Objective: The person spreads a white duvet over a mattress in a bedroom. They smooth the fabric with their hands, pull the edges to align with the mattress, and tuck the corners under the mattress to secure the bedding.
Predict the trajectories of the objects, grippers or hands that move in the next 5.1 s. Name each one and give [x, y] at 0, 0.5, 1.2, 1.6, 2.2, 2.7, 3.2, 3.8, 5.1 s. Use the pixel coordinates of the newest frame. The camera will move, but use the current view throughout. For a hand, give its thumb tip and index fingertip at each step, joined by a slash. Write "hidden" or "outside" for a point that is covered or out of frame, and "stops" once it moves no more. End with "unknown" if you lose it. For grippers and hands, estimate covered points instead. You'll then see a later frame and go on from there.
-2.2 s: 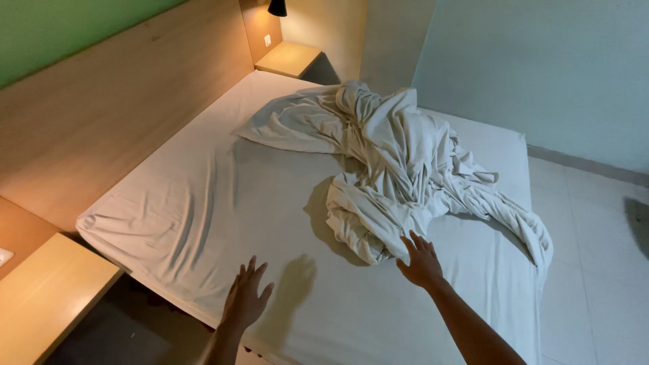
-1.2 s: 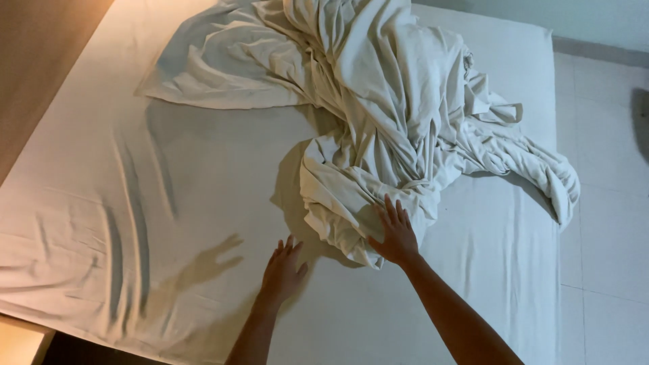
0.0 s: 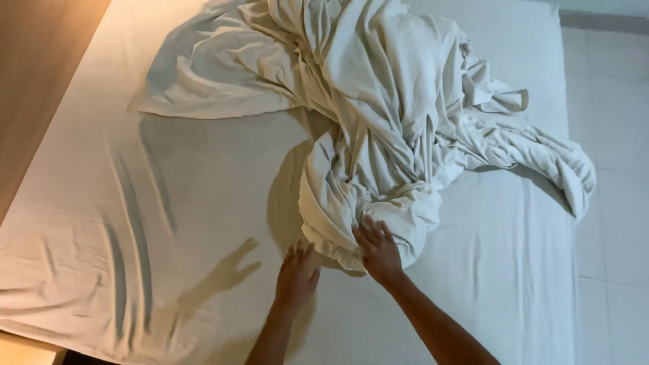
white duvet: [380, 117] [411, 122] [434, 114] [382, 137] [349, 175] [368, 156] [363, 136] [354, 156] [338, 148]
left hand: [317, 270]/[311, 242] [362, 279]/[350, 233] [401, 256]/[440, 244] [301, 280]/[320, 264] [253, 334]/[257, 325] [317, 313]/[319, 276] [325, 258]/[339, 233] [285, 286]/[292, 273] [277, 255]/[282, 247]
right hand: [366, 251]/[353, 224] [411, 309]/[397, 272] [512, 364]/[490, 337] [393, 360]/[370, 320] outside/[248, 311] [341, 345]/[336, 302] outside/[367, 321] outside/[311, 302] [338, 364]/[321, 334]

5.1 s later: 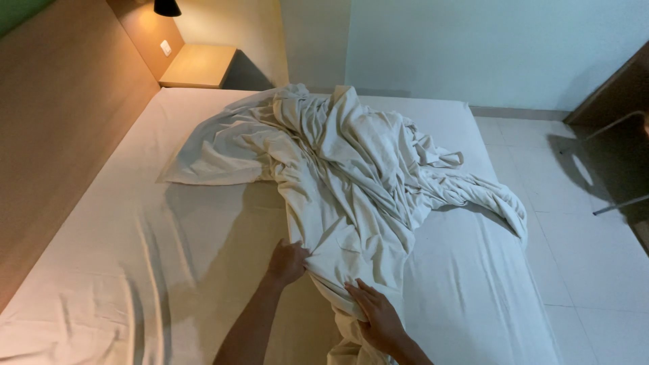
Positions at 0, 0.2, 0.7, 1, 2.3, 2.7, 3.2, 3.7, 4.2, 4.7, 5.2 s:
white duvet: [345, 182] [339, 190] [326, 189] [320, 190] [324, 216] [329, 217] [332, 217] [325, 187] [322, 184] [328, 185] [337, 187]
left hand: [305, 260]/[309, 255] [267, 263]/[273, 254] [230, 280]/[239, 267] [231, 283]/[241, 271] [310, 324]/[318, 292] [317, 315]/[322, 294] [315, 312]/[319, 300] [308, 301]/[316, 285] [309, 304]/[320, 288] [357, 336]/[357, 291] [359, 315]/[370, 304]
right hand: [360, 315]/[348, 286] [329, 318]/[314, 289] [261, 321]/[273, 291] [267, 309]/[283, 283] [333, 336]/[342, 311] [338, 329]/[344, 311] [345, 324]/[342, 311] [356, 320]/[347, 297] [369, 330]/[360, 301] [385, 335]/[378, 311] [382, 340]/[387, 306]

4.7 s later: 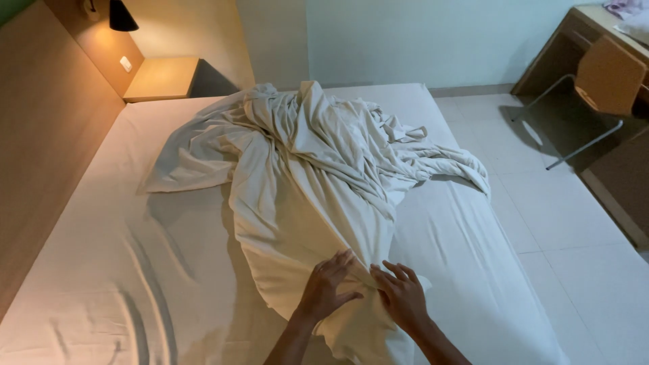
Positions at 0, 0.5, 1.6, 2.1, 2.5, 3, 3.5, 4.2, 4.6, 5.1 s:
white duvet: [314, 174] [322, 175] [330, 179] [328, 181] [329, 182] [327, 182] [324, 179] [312, 178] [296, 174] [310, 169]
left hand: [360, 292]/[354, 257] [357, 277]/[365, 267] [325, 281]/[334, 268] [318, 288]/[327, 270] [321, 295]/[334, 278] [325, 306]/[325, 270] [313, 289]/[320, 270] [280, 282]/[285, 263] [328, 298]/[331, 283] [352, 292]/[351, 254]
right hand: [381, 289]/[372, 270] [378, 294]/[378, 268] [368, 315]/[366, 278] [362, 302]/[362, 285] [349, 315]/[345, 276] [363, 304]/[357, 271] [336, 301]/[340, 266] [336, 306]/[336, 271] [339, 298]/[339, 272] [389, 305]/[380, 270]

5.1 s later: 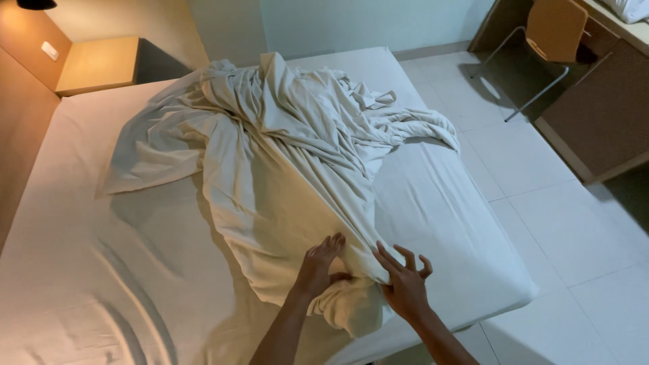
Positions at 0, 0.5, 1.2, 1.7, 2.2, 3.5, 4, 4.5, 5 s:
white duvet: [292, 154] [308, 152] [300, 156] [302, 163] [303, 168] [311, 149] stops
left hand: [348, 274]/[343, 237] [355, 264]/[357, 247] [362, 268]/[363, 258] [317, 271]/[318, 265] [338, 274]/[338, 263] [91, 357]/[76, 333] [80, 323]/[66, 301] [108, 280]/[92, 262] [139, 248]/[127, 232]
right hand: [386, 282]/[374, 250] [391, 282]/[383, 250] [394, 287]/[379, 255] [375, 277]/[363, 263] [361, 271]/[355, 255] [235, 267]/[232, 239] [210, 261]/[208, 235] [208, 246]/[207, 224] [195, 224]/[194, 207]

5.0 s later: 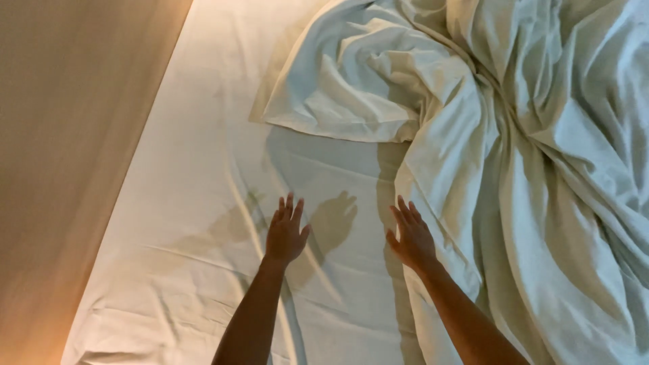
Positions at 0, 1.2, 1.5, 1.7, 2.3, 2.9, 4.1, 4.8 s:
white duvet: [517, 142] [474, 125] [461, 119] [465, 120] [478, 132] [464, 137] [472, 160] [485, 183]
left hand: [307, 227]/[298, 199] [310, 187]/[302, 167] stops
right hand: [389, 233]/[393, 206] [342, 131]/[342, 110] [300, 131]/[298, 108] [308, 134]/[306, 107] [361, 147]/[357, 115] [310, 137]/[317, 117] [345, 172]/[359, 147] [345, 191]/[362, 170]

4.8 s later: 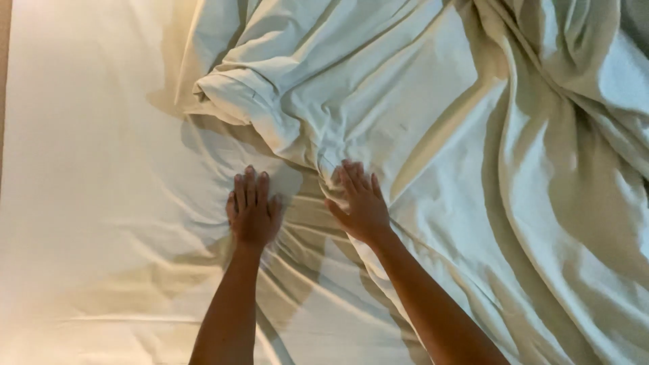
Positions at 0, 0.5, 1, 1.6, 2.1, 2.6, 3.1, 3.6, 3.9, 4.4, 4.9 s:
white duvet: [487, 127] [502, 135] [509, 151] [555, 163] [568, 165] [551, 233] [532, 248] [533, 249] [535, 255] [615, 296] outside
left hand: [277, 200]/[263, 175] [362, 231]/[357, 190] [384, 221]/[399, 205] [422, 252]/[438, 235] [379, 291]/[408, 263] [214, 345]/[248, 316] outside/[334, 349] outside/[412, 348] [400, 357]/[417, 337] outside outside
right hand: [328, 200]/[344, 164] [402, 263]/[429, 222] [415, 247]/[422, 221] [433, 276]/[440, 248] [435, 321]/[440, 280] outside/[284, 343] outside/[387, 344] outside/[450, 348] outside/[455, 352] outside outside

